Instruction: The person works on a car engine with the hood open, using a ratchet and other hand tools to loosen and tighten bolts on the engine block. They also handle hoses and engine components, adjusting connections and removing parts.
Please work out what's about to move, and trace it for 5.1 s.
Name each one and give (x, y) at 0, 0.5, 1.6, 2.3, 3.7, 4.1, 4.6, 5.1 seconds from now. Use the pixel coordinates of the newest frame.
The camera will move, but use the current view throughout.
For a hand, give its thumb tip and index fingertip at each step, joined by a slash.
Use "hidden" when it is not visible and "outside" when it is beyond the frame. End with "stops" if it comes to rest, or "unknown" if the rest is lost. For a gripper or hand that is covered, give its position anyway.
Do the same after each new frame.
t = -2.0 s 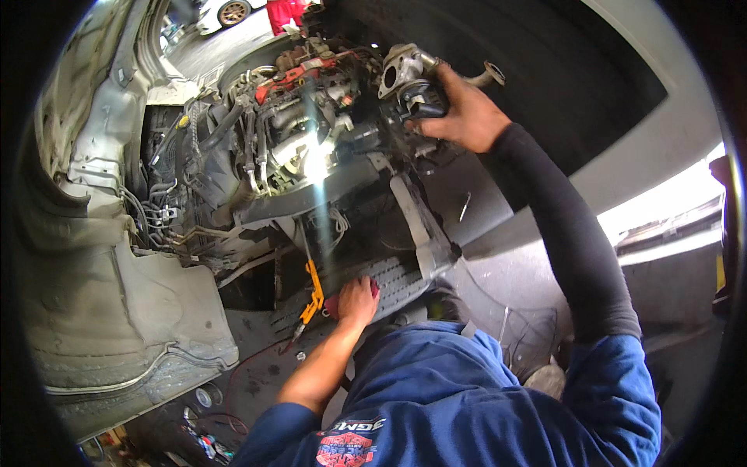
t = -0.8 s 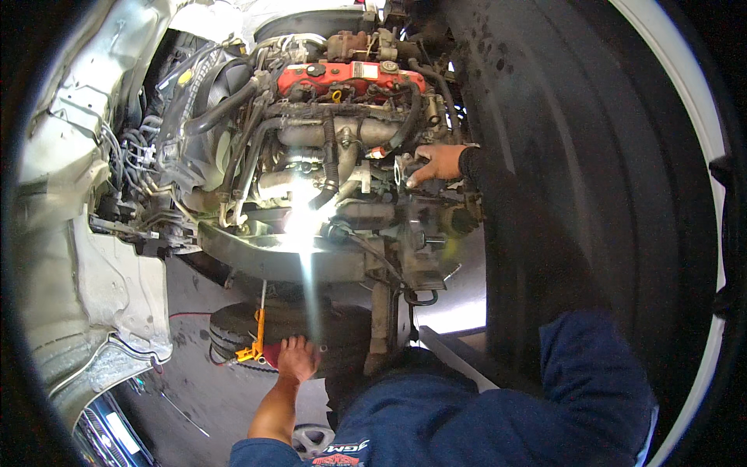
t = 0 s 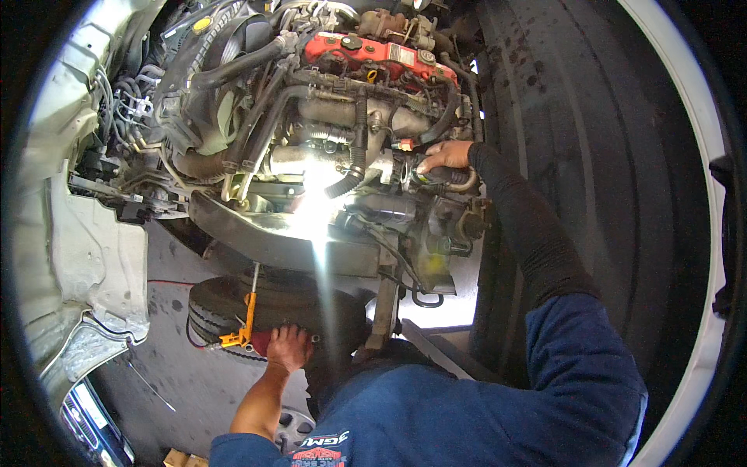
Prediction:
left hand: (309, 345)/(300, 336) (310, 346)/(301, 335) (311, 348)/(303, 339) (311, 347)/(303, 336) (304, 338)/(294, 323) (307, 317)/(300, 302) (352, 372)/(353, 357) (379, 419)/(389, 408)
right hand: (420, 171)/(428, 160) (415, 161)/(420, 165) (420, 160)/(423, 164) (419, 156)/(419, 162) (505, 238)/(503, 241) (389, 423)/(398, 419) outside outside

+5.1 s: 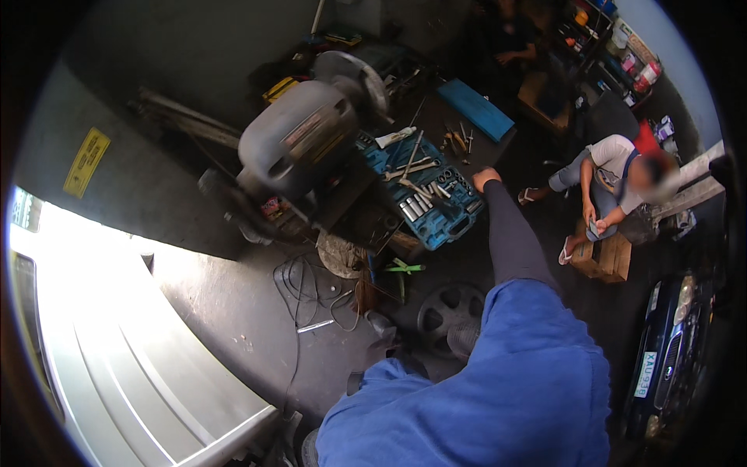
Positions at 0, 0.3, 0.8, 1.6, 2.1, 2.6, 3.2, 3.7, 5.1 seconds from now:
small metal bolts: (467, 139) (467, 139) (460, 132) hidden hidden (309, 398) outside outside outside
left hand: (301, 441)/(290, 440) (296, 443)/(285, 439) (299, 463)/(287, 455) outside outside outside outside outside outside
right hand: (471, 177)/(477, 173) (464, 162)/(469, 152) (450, 143)/(453, 139) (443, 131)/(442, 126) (458, 159)/(452, 155) (303, 395)/(308, 397) outside outside outside

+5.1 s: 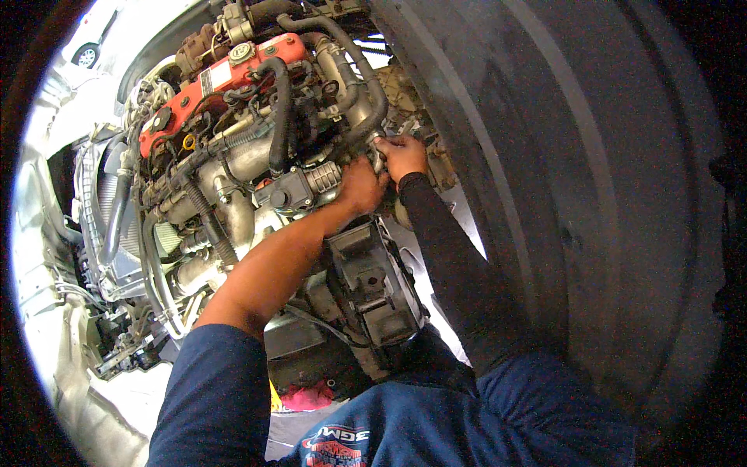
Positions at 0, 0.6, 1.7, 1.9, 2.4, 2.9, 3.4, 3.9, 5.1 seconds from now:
metal valve assembly with black actuator and curved pipe: (306, 187) (311, 184) (307, 184) (306, 184) (309, 185) (310, 185) (301, 186) (290, 194) (287, 197)
right hand: (376, 141)/(383, 146) (375, 140)/(384, 144) (378, 138)/(386, 147) (380, 135)/(386, 144) (397, 129)/(403, 133) (420, 150)/(431, 147) (391, 153)/(385, 151) (382, 157)/(375, 150) (383, 156)/(381, 157)

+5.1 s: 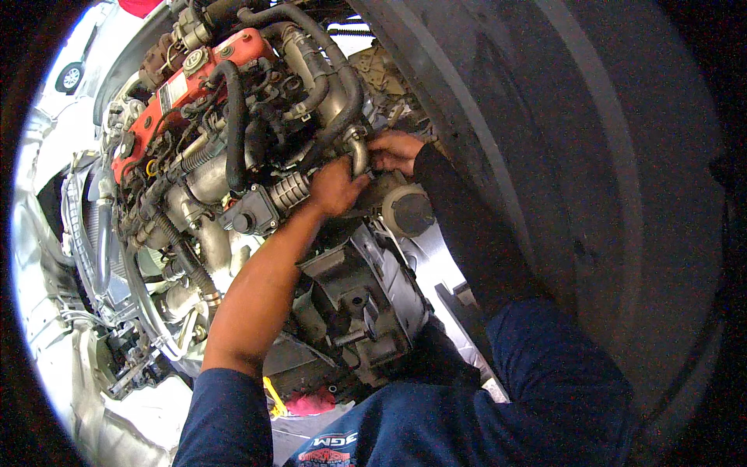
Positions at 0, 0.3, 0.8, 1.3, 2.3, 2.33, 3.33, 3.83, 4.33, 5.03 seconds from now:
metal valve assembly with black actuator and curved pipe: (270, 203) (269, 203) (267, 205) (269, 205) (272, 210) (272, 210) (306, 200) (305, 198) (298, 199) (291, 201)
left hand: (367, 178)/(348, 167) (366, 179)/(348, 168) (366, 178)/(348, 163) (366, 180)/(353, 165) (367, 181)/(352, 166) (367, 182)/(352, 167) (384, 178)/(363, 166) (383, 175)/(361, 167) (383, 171)/(361, 161) (383, 173)/(364, 158)

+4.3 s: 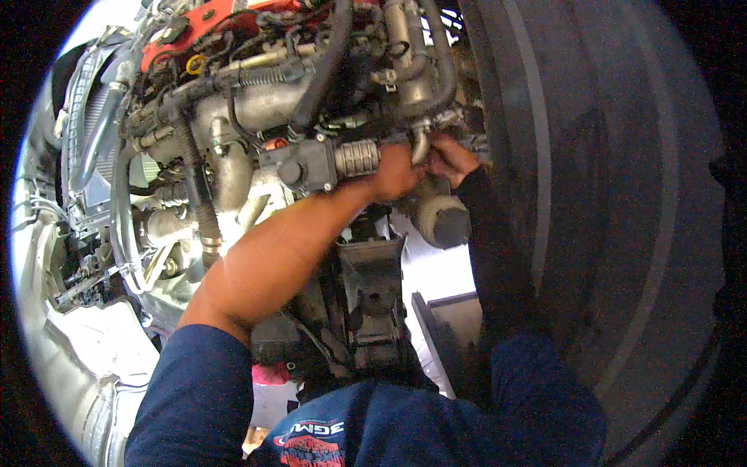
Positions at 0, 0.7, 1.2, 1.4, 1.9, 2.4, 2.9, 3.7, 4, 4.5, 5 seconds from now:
metal valve assembly with black actuator and curved pipe: (329, 162) (322, 162) (320, 161) (321, 163) (317, 164) (322, 160) (322, 140) (322, 134) (331, 140) (342, 149) (346, 147)
left hand: (427, 171)/(407, 151) (427, 173)/(412, 150) (424, 174)/(406, 153) (424, 172)/(406, 151) (424, 166)/(402, 145) (424, 176)/(402, 153) (414, 174)/(399, 161) (411, 171)/(398, 165) (411, 175)/(398, 167) (417, 175)/(408, 164) (423, 172)/(410, 162)

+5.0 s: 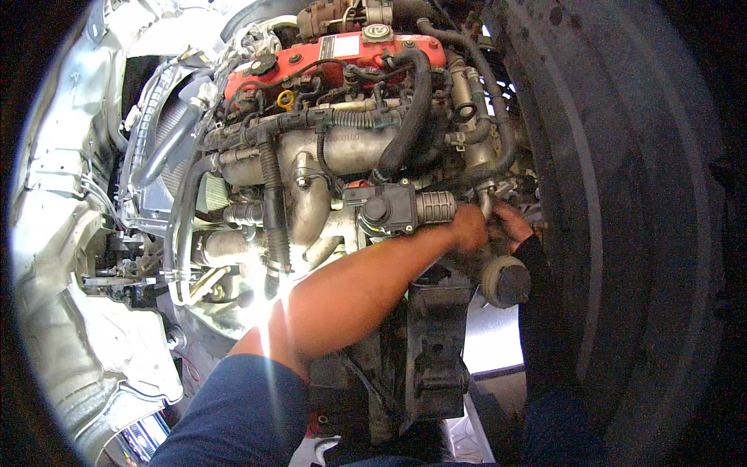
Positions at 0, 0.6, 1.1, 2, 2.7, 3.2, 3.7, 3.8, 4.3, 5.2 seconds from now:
metal valve assembly with black actuator and curved pipe: (410, 209) (421, 205) (429, 201) (408, 203) (419, 196) (424, 189) (421, 183) (422, 181) (409, 175) (412, 175)
left hand: (482, 237)/(470, 227) (480, 239)/(470, 233) (476, 240)/(471, 231) (481, 238)/(465, 230) (481, 235)/(469, 227) (476, 231)/(471, 223) (476, 231)/(470, 223) (478, 228)/(471, 218) (476, 226)/(468, 217) (470, 227)/(467, 217)
right hand: (490, 203)/(479, 200) (492, 204)/(481, 201) (495, 206)/(483, 205) (491, 201)/(480, 201) (481, 196)/(502, 183) (489, 185)/(504, 179) (491, 187)/(504, 189) (491, 181)/(503, 183) (486, 184)/(503, 177) (494, 186)/(499, 179)

